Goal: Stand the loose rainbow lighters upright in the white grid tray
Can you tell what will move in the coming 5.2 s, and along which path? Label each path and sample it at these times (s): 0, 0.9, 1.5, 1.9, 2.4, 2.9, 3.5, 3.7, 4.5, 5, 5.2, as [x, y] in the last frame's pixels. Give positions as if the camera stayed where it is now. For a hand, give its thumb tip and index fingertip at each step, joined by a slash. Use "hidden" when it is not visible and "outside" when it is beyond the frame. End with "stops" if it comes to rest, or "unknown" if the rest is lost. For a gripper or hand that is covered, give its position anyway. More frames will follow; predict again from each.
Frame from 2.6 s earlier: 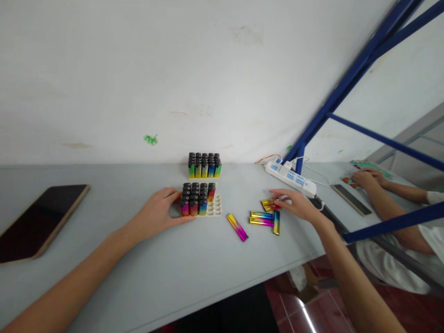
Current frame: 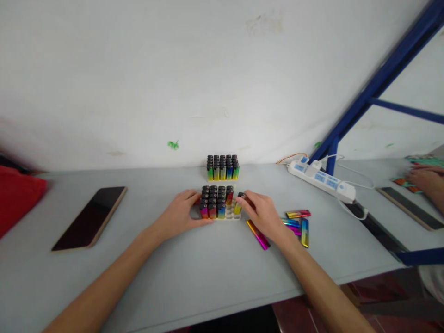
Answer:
silver and gold lighter: [239, 204] [229, 201] [229, 201] [229, 201] [229, 201] [229, 201] [229, 201] hidden hidden hidden hidden
red and gold lighter: [298, 214] [298, 214] [277, 193] [247, 179] [252, 190] [246, 200] [234, 204] [230, 207] stops
magenta and gold lighter: [258, 234] [258, 234] [258, 234] [258, 234] [258, 234] [258, 234] [258, 234] [258, 234] [257, 231] [257, 181] [250, 183]
right hand: [236, 198]/[245, 209] [298, 203]/[290, 199] [286, 187]/[284, 185] [245, 175]/[246, 182] [243, 191]/[250, 202] [238, 195]/[245, 207] [233, 205]/[238, 208] [228, 210]/[235, 212] [259, 237]/[262, 232] [253, 179]/[256, 184] [246, 177]/[245, 180]

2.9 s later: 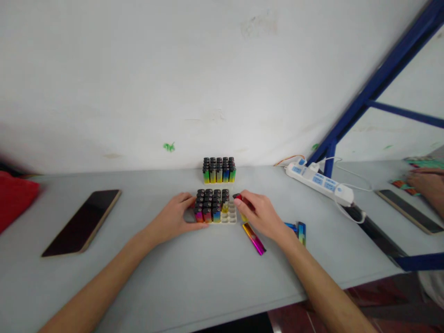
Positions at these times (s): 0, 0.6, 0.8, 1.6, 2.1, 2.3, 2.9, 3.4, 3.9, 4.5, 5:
red and gold lighter: [240, 204] [229, 208] [226, 210] [225, 208] [225, 208] [225, 208] [225, 208] [225, 208] [225, 208] hidden hidden
magenta and gold lighter: [254, 239] [254, 239] [254, 239] [253, 235] [252, 184] [245, 186] [250, 192] [244, 194] [230, 213] [225, 213] [225, 213]
right hand: [233, 199]/[240, 210] [228, 208]/[234, 212] [224, 213]/[231, 215] [255, 241]/[258, 236] [248, 182]/[252, 187] [242, 180]/[241, 183] [238, 186]/[249, 202] [235, 190]/[238, 197] [224, 218]/[229, 221] [282, 227]/[281, 226] [304, 230]/[302, 215]

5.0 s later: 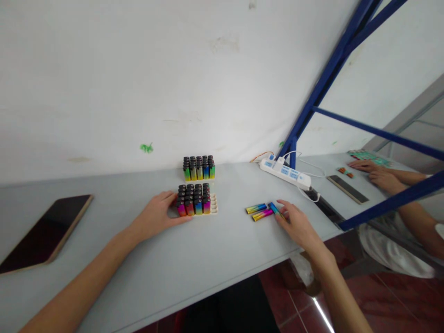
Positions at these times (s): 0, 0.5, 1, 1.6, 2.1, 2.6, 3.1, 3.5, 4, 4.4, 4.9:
blue and gold lighter: [275, 211] [248, 190] [226, 178] [225, 185] [219, 187] [213, 189] stops
magenta and gold lighter: [262, 215] [262, 215] [262, 215] [262, 215] [262, 215] [262, 215] [262, 215] [259, 223] [256, 212] [231, 173] [228, 184]
right hand: [276, 214]/[274, 202] [247, 195]/[244, 189] [216, 175]/[224, 189] [216, 183]/[222, 193] [214, 183]/[223, 193] [211, 193]/[214, 195] [264, 206]/[262, 199] [265, 219]/[266, 207] [263, 210]/[263, 206] [227, 169]/[229, 179] [220, 181]/[228, 194]

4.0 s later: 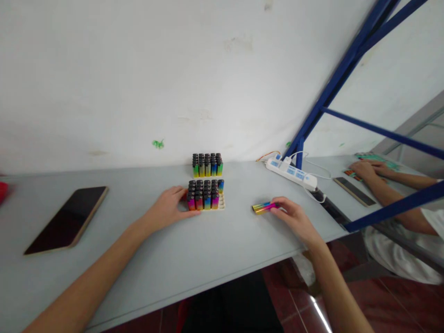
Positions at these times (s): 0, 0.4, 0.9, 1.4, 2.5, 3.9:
magenta and gold lighter: [266, 208] [243, 170] [237, 181] [227, 190] [221, 189] [221, 189]
blue and gold lighter: [259, 205] [259, 205] [259, 205] [259, 205] [259, 205] [243, 183]
right hand: [270, 208]/[270, 204] [237, 166]/[237, 176] [228, 178]/[235, 191] [223, 186]/[230, 196] [225, 198]/[228, 200] [233, 180]/[241, 194]

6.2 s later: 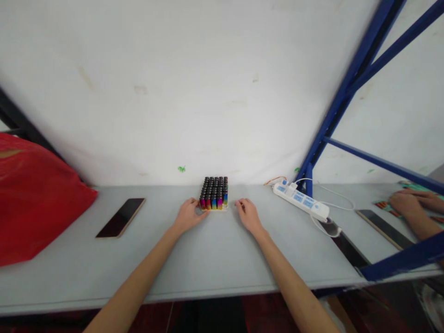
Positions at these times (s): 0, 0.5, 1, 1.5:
blue and gold lighter: [225, 199] [223, 204] [228, 219] [229, 218]
white grid tray of lighters: [214, 201] [212, 204] [216, 218] [216, 217]
full tray of green and blue lighters: [216, 184] [215, 186] [216, 196] [215, 194]
left hand: [210, 211]/[203, 207] [201, 183]/[208, 182] [206, 195]/[208, 190] [204, 194]/[208, 189]
right hand: [236, 201]/[235, 208] [228, 181]/[223, 180] [226, 191]/[223, 186] [228, 190]/[226, 185]

